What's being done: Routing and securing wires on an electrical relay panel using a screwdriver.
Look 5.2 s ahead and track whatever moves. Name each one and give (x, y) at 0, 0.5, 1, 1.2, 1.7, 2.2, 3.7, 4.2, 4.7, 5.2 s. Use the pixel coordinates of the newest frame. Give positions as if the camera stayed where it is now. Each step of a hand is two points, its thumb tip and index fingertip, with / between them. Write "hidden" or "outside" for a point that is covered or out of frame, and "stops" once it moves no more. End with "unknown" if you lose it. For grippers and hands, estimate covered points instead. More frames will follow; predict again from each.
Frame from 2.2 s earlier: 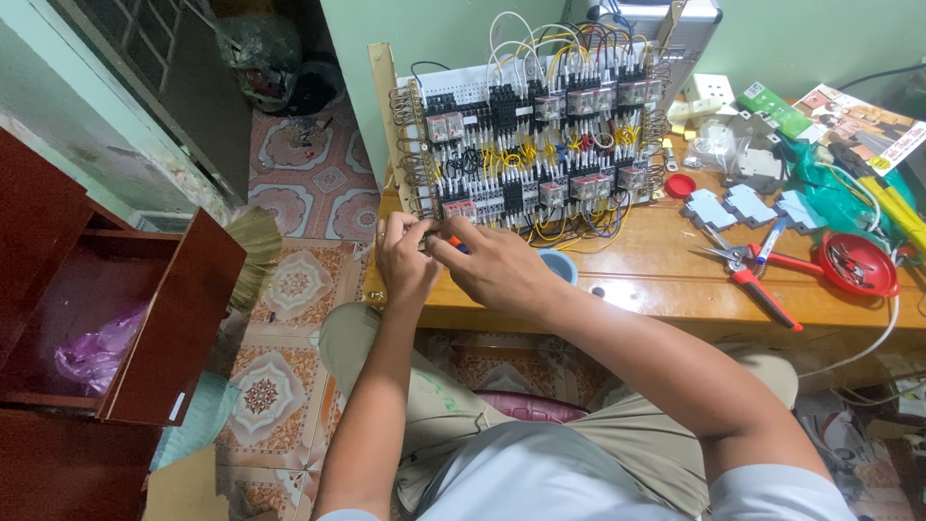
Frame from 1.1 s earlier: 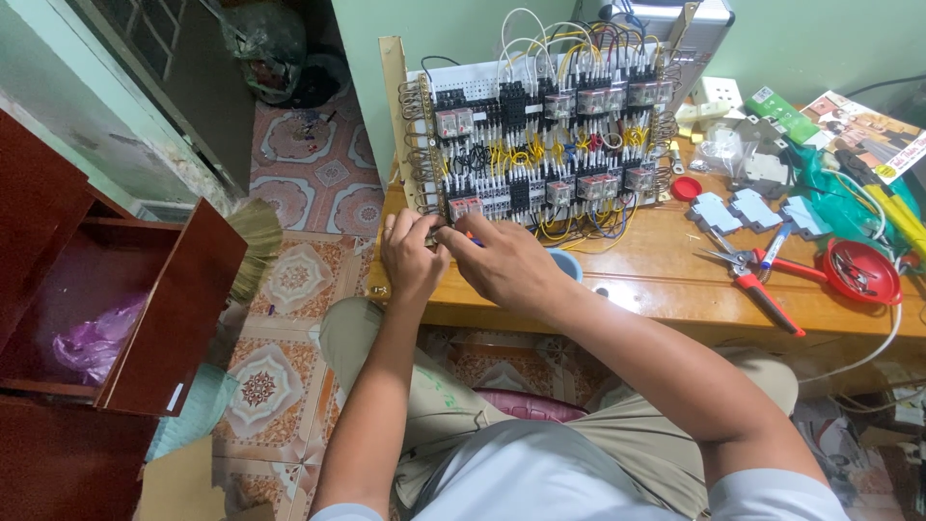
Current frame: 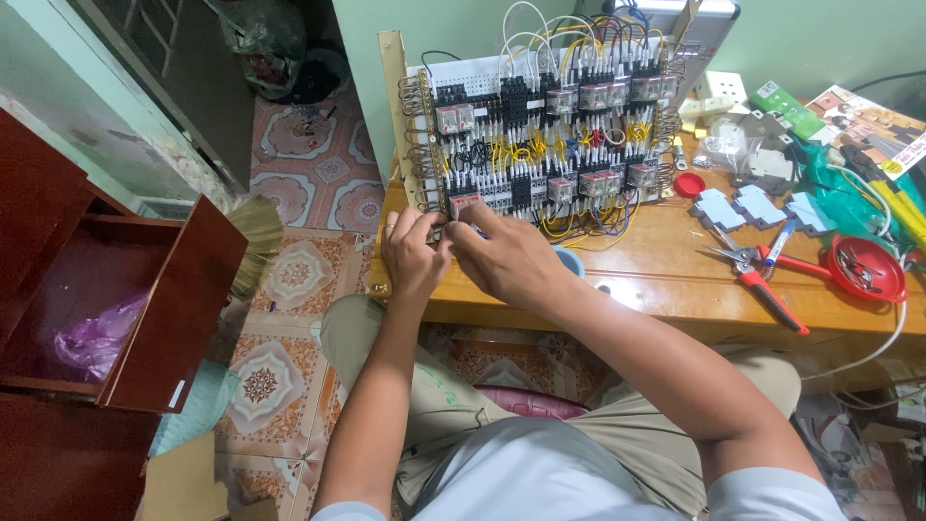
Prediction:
orange and blue screwdriver: (473, 229) (474, 228) (466, 228) (464, 228) (464, 228) (466, 226) hidden (503, 238) (696, 245) (669, 258)
left hand: (446, 230)/(440, 223) (447, 231)/(442, 224) (444, 236)/(443, 222) (442, 234)/(444, 222) (441, 230)/(444, 222) (444, 234)/(444, 222) (444, 238)/(443, 221) (444, 231)/(441, 222) (535, 273)/(540, 270) (514, 251)/(513, 249)
right hand: (459, 248)/(454, 238) (460, 245)/(446, 230) (455, 255)/(442, 238) (463, 256)/(441, 233) (467, 261)/(437, 226) (466, 251)/(444, 230) (458, 252)/(448, 238) (521, 260)/(505, 261) (726, 257)/(735, 252) (694, 263)/(695, 255)

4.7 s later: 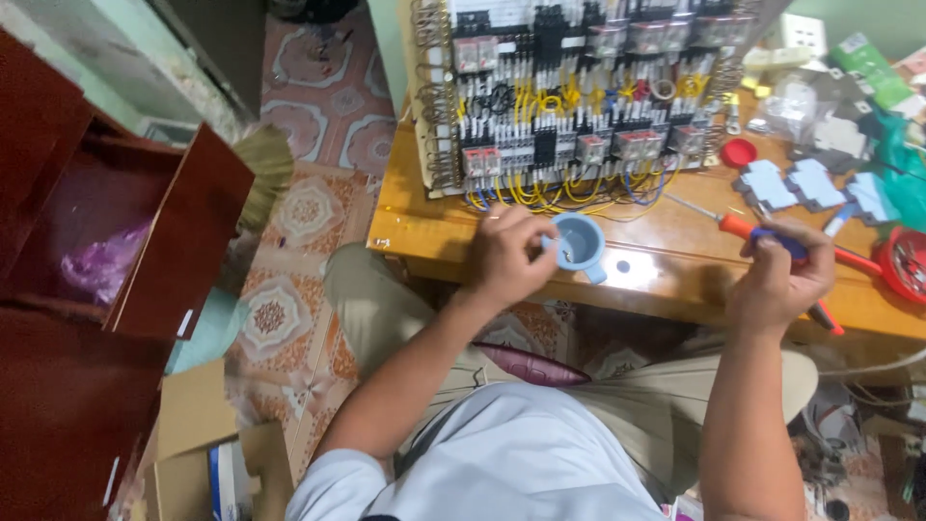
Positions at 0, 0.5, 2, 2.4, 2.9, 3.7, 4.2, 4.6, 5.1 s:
orange and blue screwdriver: (735, 226) (699, 236) (678, 235) (677, 236) (676, 235) (663, 238) (661, 238) (671, 242) (677, 239)
small metal wire clip: hidden hidden (434, 189) (419, 186) (431, 187) (424, 206) (470, 235) (536, 287) (600, 354)
left hand: (548, 242)/(555, 239) (528, 215)/(527, 213) (426, 188)/(426, 186) (408, 191)/(409, 179) (441, 185)/(436, 184) (407, 220)/(405, 212) (458, 244)/(458, 234) (518, 293)/(519, 290) (588, 361)/(590, 359)
right hand: (767, 243)/(779, 239) (729, 245)/(731, 237) (698, 244)/(704, 240) (700, 247)/(702, 243) (698, 245)/(701, 243) (676, 256)/(684, 243) (673, 252)/(681, 244) (720, 260)/(718, 263) (605, 354)/(593, 338)

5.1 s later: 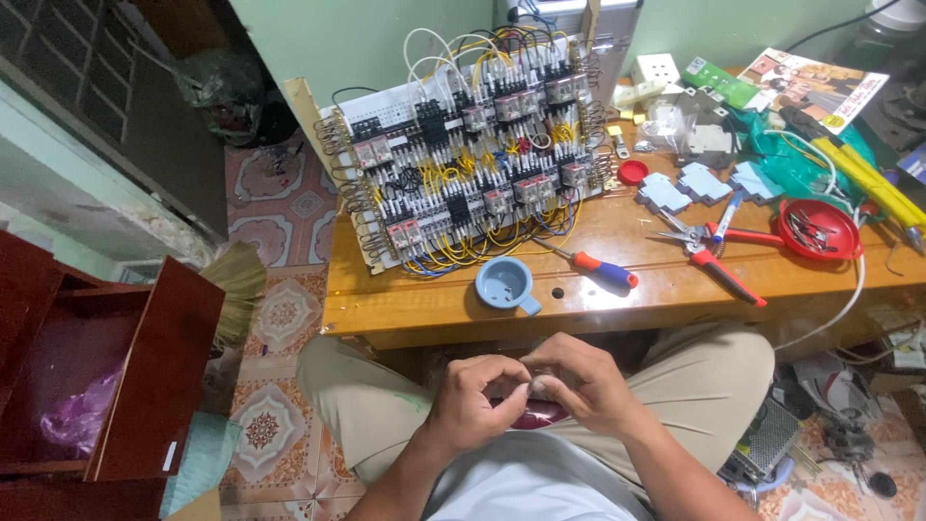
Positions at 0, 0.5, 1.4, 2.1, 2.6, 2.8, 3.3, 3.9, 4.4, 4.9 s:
orange and blue screwdriver: (584, 260) (584, 260) (584, 260) (588, 257) (480, 290) (433, 289) (398, 272) (393, 270) hidden hidden
small metal wire clip: (532, 379) (552, 368) hidden hidden hidden hidden hidden hidden hidden hidden
left hand: (523, 388)/(524, 386) (543, 379)/(543, 360) (431, 338)/(430, 329) (365, 241)/(350, 233) (374, 257)/(363, 246) (369, 260)/(359, 246) (369, 258)/(356, 242) (370, 255)/(359, 236) (370, 255)/(356, 229) (374, 255)/(355, 226)
right hand: (535, 378)/(524, 366) (560, 371)/(556, 370) (783, 216)/(791, 210) (604, 275)/(599, 254) (496, 312)/(495, 304) (445, 305)/(443, 307) (410, 285)/(404, 287) (406, 290)/(399, 289) (379, 298)/(379, 289) (382, 299)/(350, 296)

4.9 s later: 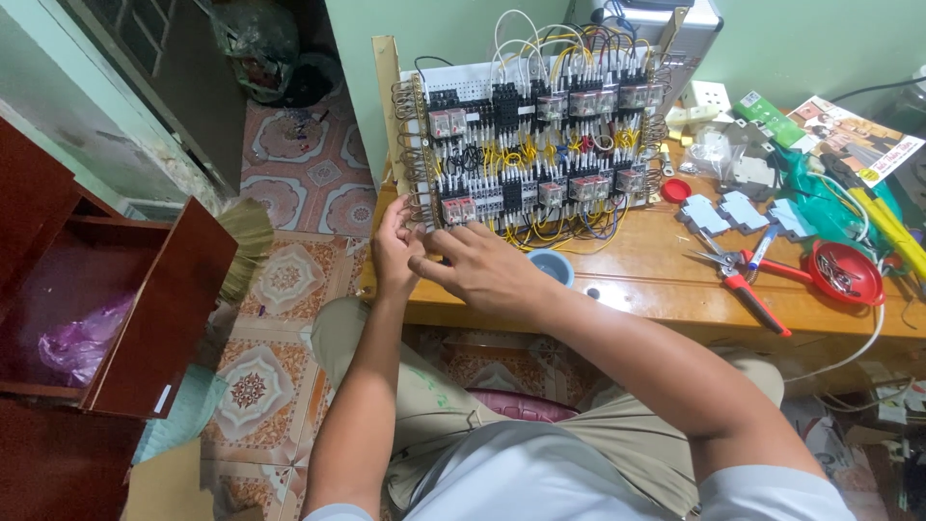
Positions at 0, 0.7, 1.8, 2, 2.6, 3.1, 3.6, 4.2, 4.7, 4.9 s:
left hand: (418, 228)/(404, 196) (419, 229)/(405, 207) (417, 228)/(415, 209) (426, 227)/(427, 219) (434, 232)/(437, 217) (432, 232)/(436, 220) (436, 231)/(439, 217) (434, 230)/(437, 220) (437, 229)/(438, 220) (440, 235)/(436, 220)
right hand: (442, 267)/(410, 259) (445, 259)/(436, 245) (445, 253)/(433, 242) (448, 254)/(436, 245) (445, 259)/(430, 242) (445, 260)/(422, 243) (444, 256)/(429, 240) (450, 263)/(428, 248) (451, 262)/(430, 247) (448, 259)/(424, 241)

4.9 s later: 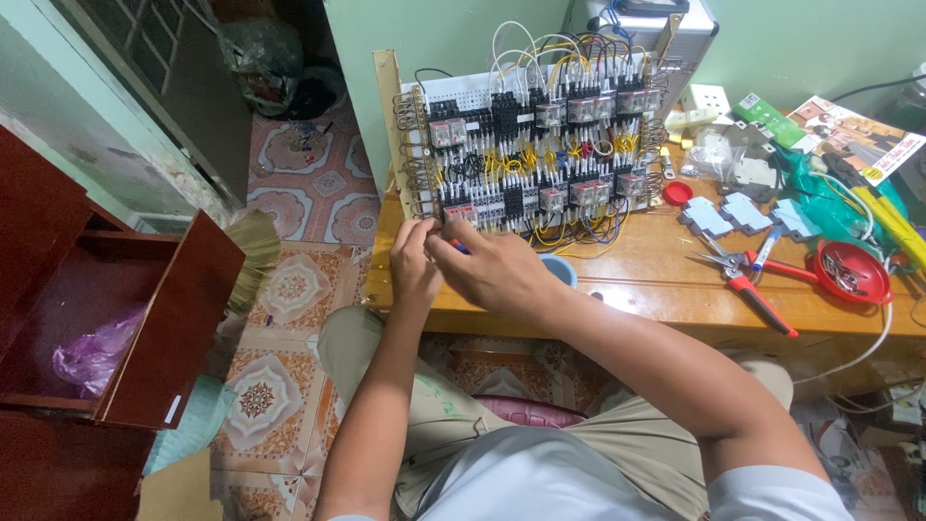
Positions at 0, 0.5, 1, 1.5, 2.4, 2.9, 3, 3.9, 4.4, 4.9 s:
orange and blue screwdriver: (454, 243) (453, 241) (452, 244) (451, 239) (456, 241) (443, 241) (443, 240) (620, 222) (634, 255) (633, 256)
right hand: (452, 263)/(429, 246) (453, 259)/(429, 243) (452, 263)/(431, 250) (449, 256)/(428, 240) (454, 256)/(437, 246) (451, 258)/(435, 250) (452, 262)/(429, 249) (644, 215)/(648, 199) (659, 248)/(663, 239) (658, 247)/(661, 240)

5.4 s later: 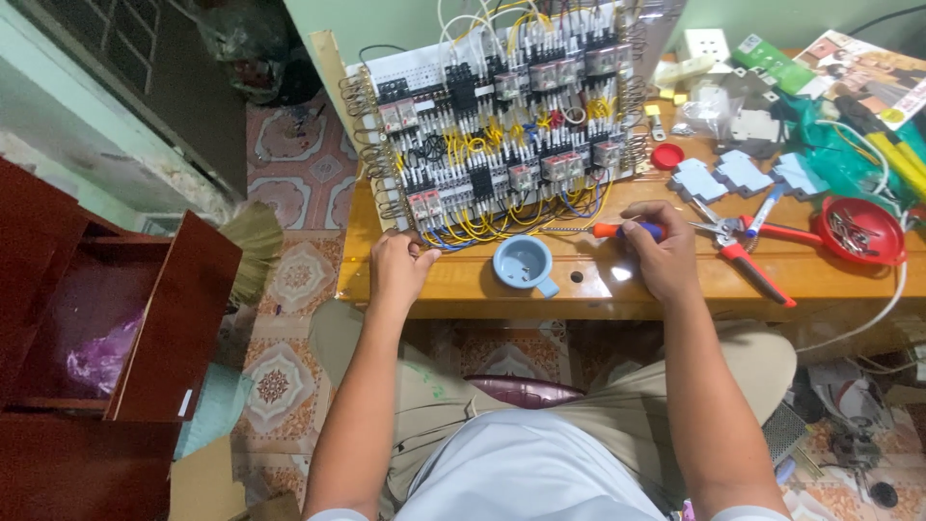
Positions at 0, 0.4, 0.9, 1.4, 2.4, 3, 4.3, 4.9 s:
orange and blue screwdriver: (605, 230) (603, 231) (604, 229) (604, 230) (605, 232) (602, 230) (604, 223) (411, 242)
left hand: (432, 257)/(421, 249) (426, 252)/(421, 254) (428, 259)/(424, 262) (527, 253)/(524, 244) (855, 218)/(865, 203) (891, 232)/(901, 199) (379, 209)/(382, 207) (395, 216)/(378, 198)
right hand: (628, 221)/(629, 212) (626, 222)/(627, 214) (626, 219)/(629, 211) (625, 220)/(627, 211) (621, 228)/(623, 218) (619, 224)/(623, 220) (637, 214)/(637, 213) (413, 275)/(410, 267)

